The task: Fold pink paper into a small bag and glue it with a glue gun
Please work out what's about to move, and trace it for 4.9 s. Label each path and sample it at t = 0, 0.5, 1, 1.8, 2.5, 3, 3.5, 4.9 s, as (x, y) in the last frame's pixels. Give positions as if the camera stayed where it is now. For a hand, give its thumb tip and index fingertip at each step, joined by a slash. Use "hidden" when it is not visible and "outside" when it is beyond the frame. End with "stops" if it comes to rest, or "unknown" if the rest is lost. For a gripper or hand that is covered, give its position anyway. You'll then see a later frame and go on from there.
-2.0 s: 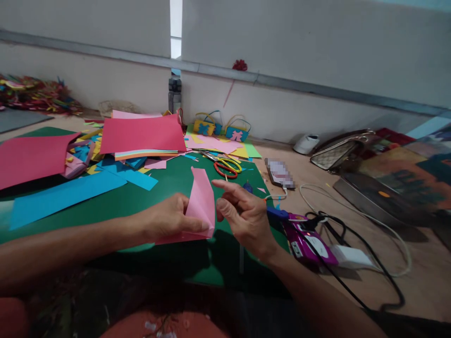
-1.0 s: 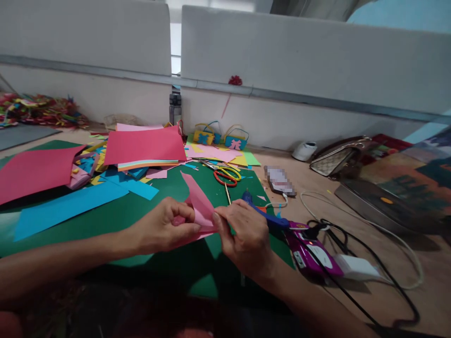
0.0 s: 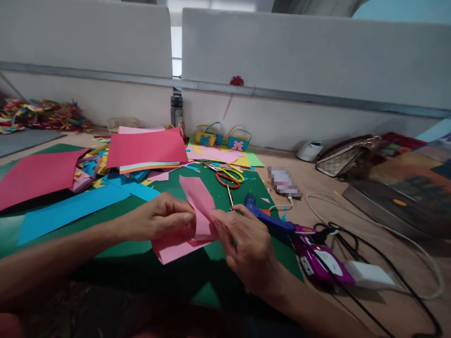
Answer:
folded pink paper: (195, 223) (189, 235) (188, 232) (186, 244) (181, 245) (178, 251) (179, 248) (186, 245)
left hand: (196, 217)/(189, 234) (192, 222)/(192, 228) (188, 216)/(189, 224) (193, 235)/(195, 240) (193, 236)/(192, 242) (192, 230)/(186, 241) (190, 227)/(184, 235) (179, 237)/(176, 242)
right hand: (222, 225)/(207, 216) (223, 230)/(207, 225) (222, 222)/(213, 229) (216, 238)/(219, 250) (214, 243)/(214, 254) (212, 242)/(209, 250) (214, 246)/(208, 246) (214, 259)/(210, 257)

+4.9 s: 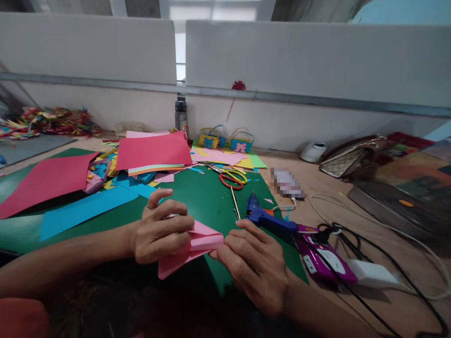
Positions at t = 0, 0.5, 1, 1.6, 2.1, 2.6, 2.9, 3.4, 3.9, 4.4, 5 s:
folded pink paper: (193, 241) (194, 255) (194, 254) (198, 252) (197, 252) (196, 255) (197, 255) (194, 255) (203, 249) (209, 251) (208, 244)
left hand: (187, 233)/(184, 239) (192, 246)/(190, 243) unknown
right hand: (220, 254)/(216, 252) (216, 257)/(210, 252) (214, 256)/(211, 254) (219, 244)/(216, 245) (222, 246)/(214, 248) (227, 243)/(214, 243) (219, 241)/(210, 236) (210, 249)/(208, 239) (212, 240)/(207, 233) (217, 220)/(212, 211) (218, 222)/(214, 220)

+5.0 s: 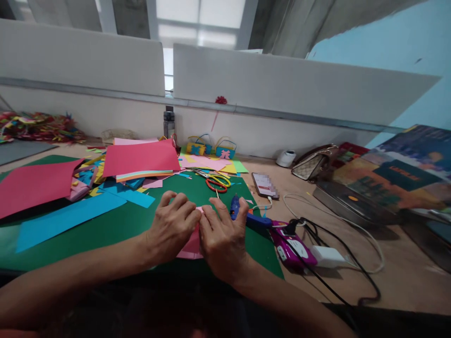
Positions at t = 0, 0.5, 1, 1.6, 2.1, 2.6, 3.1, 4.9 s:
folded pink paper: (194, 238) (189, 232) (184, 242) (182, 238) (183, 241) (185, 239) (185, 242) (178, 225)
blue hot glue gun: (247, 216) (247, 216) (247, 216) (247, 216) (247, 216) (247, 216) (247, 216) (237, 198)
left hand: (199, 212)/(199, 215) (187, 213)/(191, 217) (178, 226)/(183, 230) (175, 231)/(181, 236) (183, 219)/(186, 224) (185, 221)/(188, 226) (184, 225)/(187, 229) (176, 209)/(178, 216)
right hand: (203, 218)/(199, 218) (217, 215)/(214, 209) (209, 237)/(207, 226) (206, 237)/(204, 233) (202, 241)/(204, 229) (198, 240)/(201, 229) (198, 242)/(198, 231) (246, 209)/(241, 193)

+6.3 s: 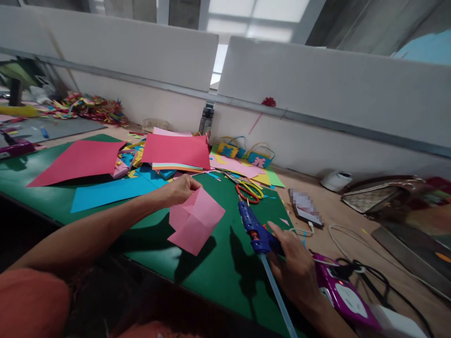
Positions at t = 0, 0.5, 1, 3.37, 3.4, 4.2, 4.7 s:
folded pink paper: (197, 220) (196, 219) (202, 202) (215, 227) (215, 228) (215, 234) (215, 235)
blue hot glue gun: (259, 234) (256, 234) (255, 232) (285, 266) (286, 267) (280, 262) (274, 261)
left hand: (204, 202)/(203, 203) (203, 202)/(202, 202) (206, 182)/(205, 180) (211, 215)/(219, 218) (211, 216)/(218, 219) (211, 223)/(219, 224) (212, 226)/(219, 226)

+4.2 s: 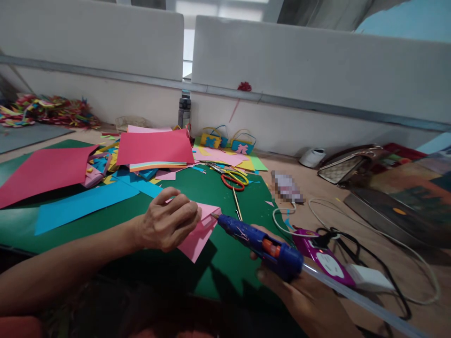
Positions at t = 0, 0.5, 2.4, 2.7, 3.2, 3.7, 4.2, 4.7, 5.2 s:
folded pink paper: (198, 229) (198, 231) (196, 229) (201, 238) (204, 241) (207, 248) stops
blue hot glue gun: (262, 246) (256, 246) (291, 228) (262, 215) (261, 226) (274, 236) stops
left hand: (193, 219)/(201, 218) (194, 222)/(202, 220) (196, 208)/(200, 212) (200, 214)/(202, 218) (200, 220)/(203, 223) (199, 232)/(205, 232) (199, 241)/(208, 236) (199, 243)/(208, 237) (204, 240)/(201, 241)
right hand: (257, 263)/(247, 230) (254, 262)/(246, 225) (284, 239)/(287, 204) (288, 230)/(271, 206) (267, 234)/(262, 222) (225, 273)/(203, 250) (221, 273)/(209, 252) (221, 274)/(209, 252) (242, 229)/(239, 227)

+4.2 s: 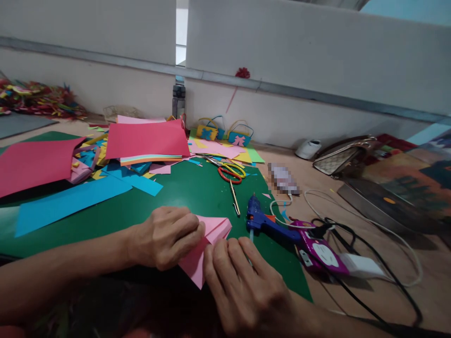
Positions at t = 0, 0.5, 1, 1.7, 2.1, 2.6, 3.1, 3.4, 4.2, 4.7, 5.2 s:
folded pink paper: (204, 243) (204, 244) (203, 245) (195, 253) (198, 227) (196, 192) (198, 192) (203, 199) (234, 230) (234, 204) (220, 222)
left hand: (196, 238)/(206, 232) (196, 240)/(206, 233) (201, 237)/(198, 237) (200, 233)/(205, 242) (194, 210)/(198, 214) (188, 183)/(192, 186) (188, 186)/(195, 187) (181, 178)/(188, 183) (207, 222)/(216, 217) (204, 240)/(227, 230) (200, 205)/(207, 188)
right hand: (219, 271)/(207, 248) (220, 272)/(207, 249) (241, 224)/(238, 222) (209, 223)/(204, 220) (238, 216)/(231, 221) (178, 269)/(188, 209) (173, 264)/(190, 202) (151, 279)/(186, 230) (181, 259)/(203, 215) (219, 220)/(210, 204) (220, 219)/(211, 197)

